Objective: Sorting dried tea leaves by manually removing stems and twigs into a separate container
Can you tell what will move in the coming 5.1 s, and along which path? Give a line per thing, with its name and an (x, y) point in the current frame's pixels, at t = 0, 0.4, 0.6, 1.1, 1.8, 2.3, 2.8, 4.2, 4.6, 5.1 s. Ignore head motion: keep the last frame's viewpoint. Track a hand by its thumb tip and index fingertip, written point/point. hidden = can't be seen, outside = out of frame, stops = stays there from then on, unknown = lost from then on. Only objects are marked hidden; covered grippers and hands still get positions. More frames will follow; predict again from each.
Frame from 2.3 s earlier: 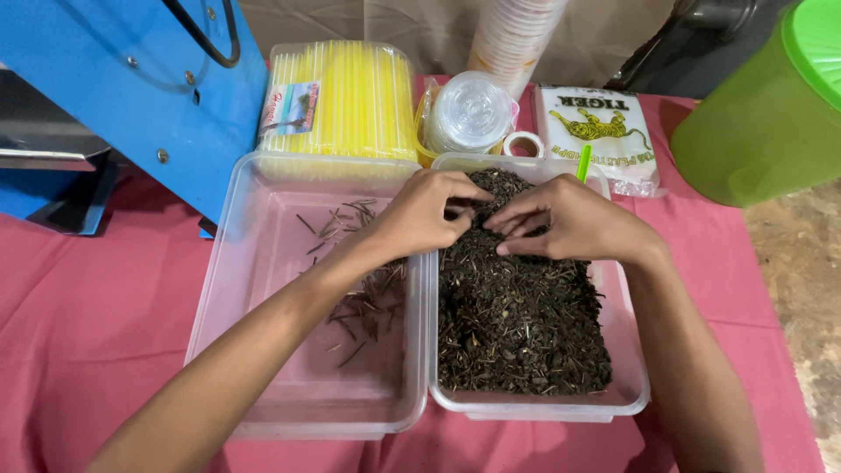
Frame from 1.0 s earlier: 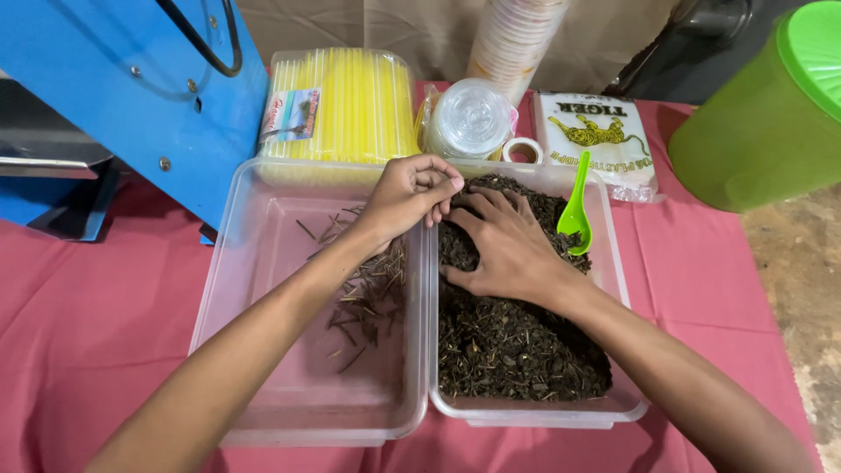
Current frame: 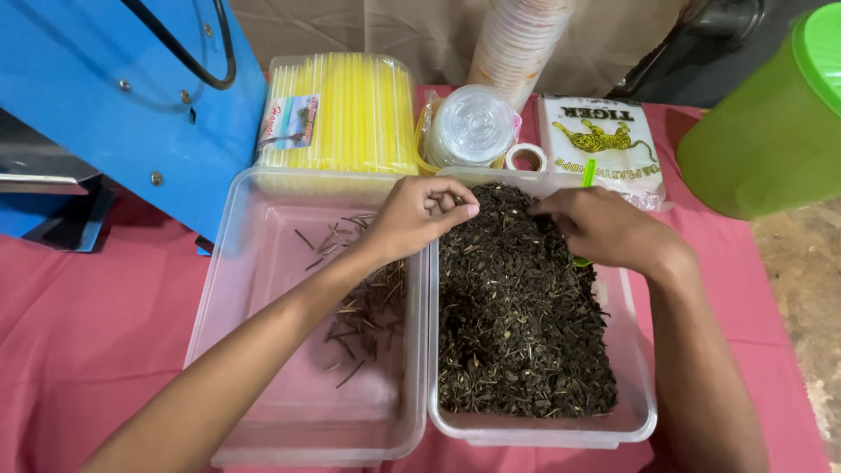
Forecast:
green plastic scoop: (585, 188) (585, 188) (585, 188) (585, 188) (585, 188) (585, 188) (585, 188) (594, 220) (584, 205) (570, 221)
right hand: (558, 224)/(532, 216) (556, 236)/(540, 222) (511, 335)/(475, 264) (511, 266)/(506, 242) (520, 298)/(507, 274) (566, 245)/(548, 216) (527, 245)/(515, 230) (575, 198)/(598, 209) (573, 208)/(572, 195) (555, 241)/(577, 248)

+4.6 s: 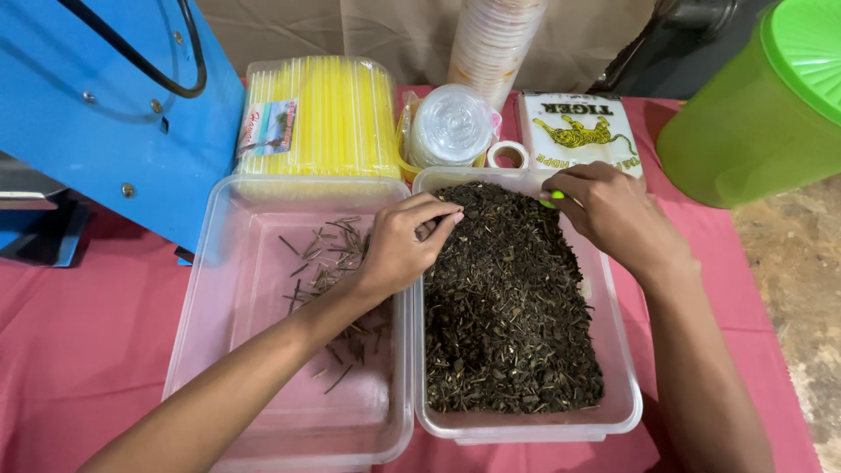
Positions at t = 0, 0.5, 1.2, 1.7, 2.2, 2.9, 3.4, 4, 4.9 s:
green plastic scoop: (552, 200) (542, 216) (553, 212) (548, 218) (553, 284) (530, 214) (555, 201) (556, 208) (550, 244)
right hand: (552, 203)/(550, 190) (537, 236)/(558, 243) (563, 182)/(578, 202) (546, 213)/(551, 220) (532, 252)/(545, 272) (528, 197)/(529, 207) (557, 191)/(560, 182) (561, 191)/(562, 188) (542, 238)/(543, 215)

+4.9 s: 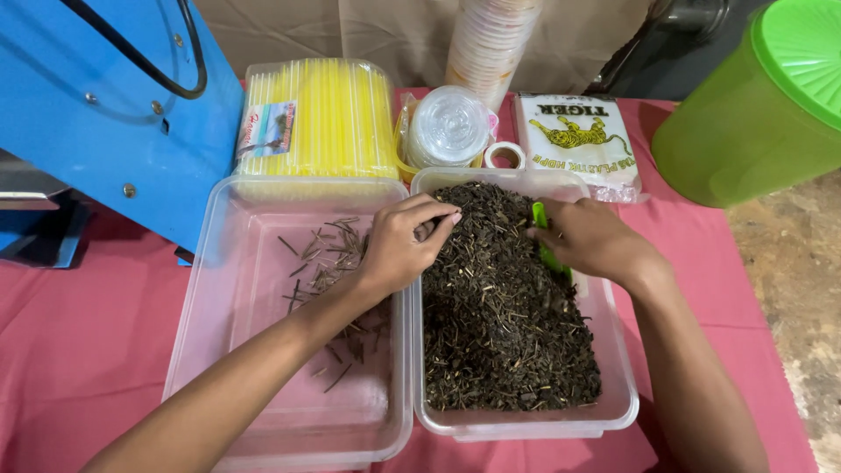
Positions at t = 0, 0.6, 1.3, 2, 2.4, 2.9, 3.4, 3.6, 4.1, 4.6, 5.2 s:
green plastic scoop: (547, 242) (534, 217) (497, 185) (527, 195) (535, 188) stops
right hand: (539, 237)/(540, 214) (536, 209)/(524, 182) (515, 188)/(505, 174) (524, 197)/(547, 158) (530, 245)/(543, 231) (523, 252)/(517, 241) (479, 244)/(470, 232) (477, 323)/(474, 230) (531, 244)/(526, 215) (469, 275)/(463, 233) (484, 235)/(480, 231)

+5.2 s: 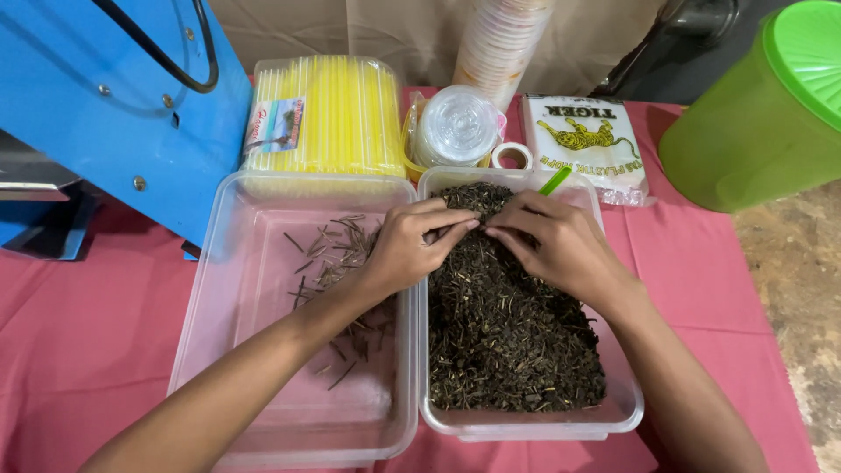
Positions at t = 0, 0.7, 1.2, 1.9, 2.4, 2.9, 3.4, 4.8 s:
left hand: (470, 224)/(478, 216) (472, 226)/(483, 218) (469, 224)/(481, 217) (464, 219)/(475, 209) (464, 217)/(476, 211) (458, 208)/(464, 202) (459, 208)/(464, 202) (469, 220)/(478, 216)
right hand: (490, 234)/(487, 230) (492, 226)/(490, 226) (489, 222)/(489, 223) (487, 233)/(477, 217) (484, 237)/(471, 223) (478, 261)/(476, 242) (541, 220)/(533, 218) (515, 231)/(502, 227)

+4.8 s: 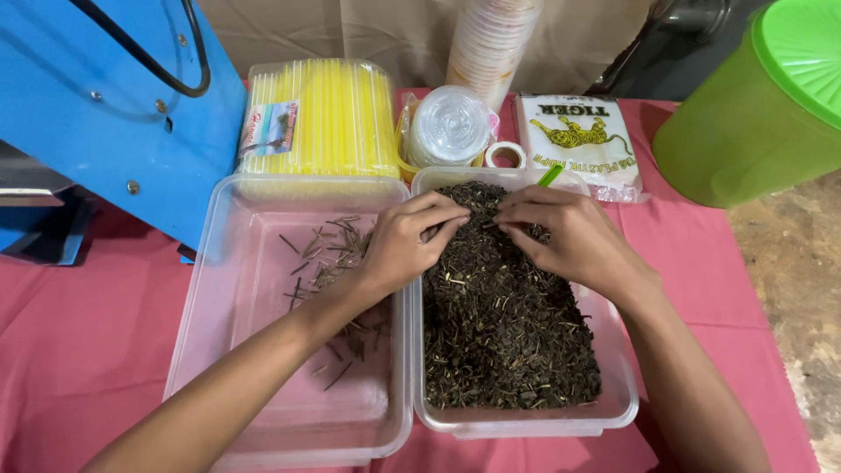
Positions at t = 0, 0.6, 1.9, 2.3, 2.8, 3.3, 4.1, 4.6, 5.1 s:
green plastic scoop: (548, 177) (548, 177) (548, 177) (548, 177) (535, 192) (526, 195) (543, 192) (550, 230) (536, 211)
left hand: (462, 219)/(470, 214) (477, 226)/(487, 218) (475, 235)/(484, 216) (473, 244)/(480, 235) (460, 232)/(472, 232) (463, 235)/(472, 234) (463, 232)/(474, 234) (468, 235)/(476, 238) (464, 222)/(474, 220)
right hand: (507, 229)/(494, 225) (494, 229)/(488, 216) (494, 237)/(483, 234) (493, 235)/(482, 232) (537, 178)/(548, 161) (521, 205)/(511, 201) (541, 205)/(538, 202) (532, 215)/(546, 226) (533, 191)/(542, 214)

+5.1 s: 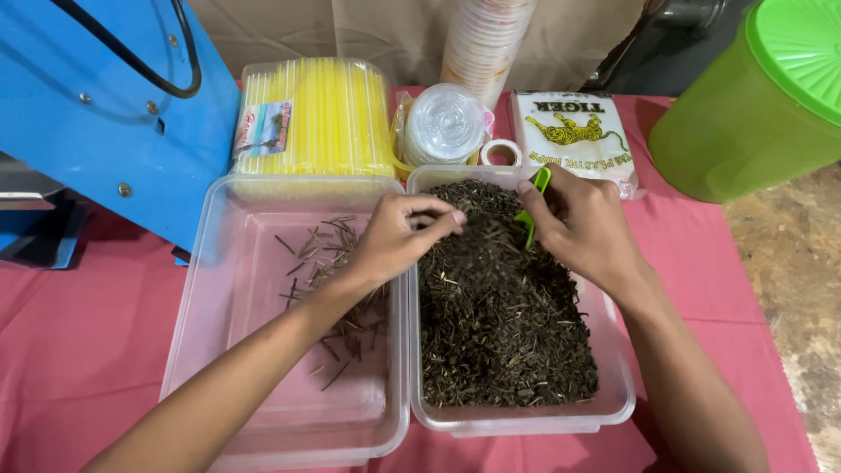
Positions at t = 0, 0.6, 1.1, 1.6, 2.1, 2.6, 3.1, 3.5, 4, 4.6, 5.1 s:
green plastic scoop: (531, 210) (490, 214) (466, 306) (460, 315) (462, 295) (515, 272) (515, 268) (527, 254) (567, 253) (521, 235) (509, 254)
left hand: (459, 222)/(469, 220) (444, 201)/(448, 200) (446, 201)/(447, 200) (448, 201)/(450, 202) (448, 202)/(451, 204) (444, 205)/(451, 207) (454, 209)/(451, 206) (455, 210)/(452, 205) (455, 211)/(452, 208) (450, 209)/(454, 213) (471, 233)/(476, 230)
right hand: (528, 189)/(538, 212) (504, 220)/(487, 209) (491, 311)/(470, 323) (478, 320)/(447, 316) (486, 297)/(460, 298) (535, 275)/(508, 275) (529, 284)/(505, 258) (549, 259)/(531, 239) (584, 222)/(569, 235) (517, 216)/(504, 207) (487, 241)/(480, 235)

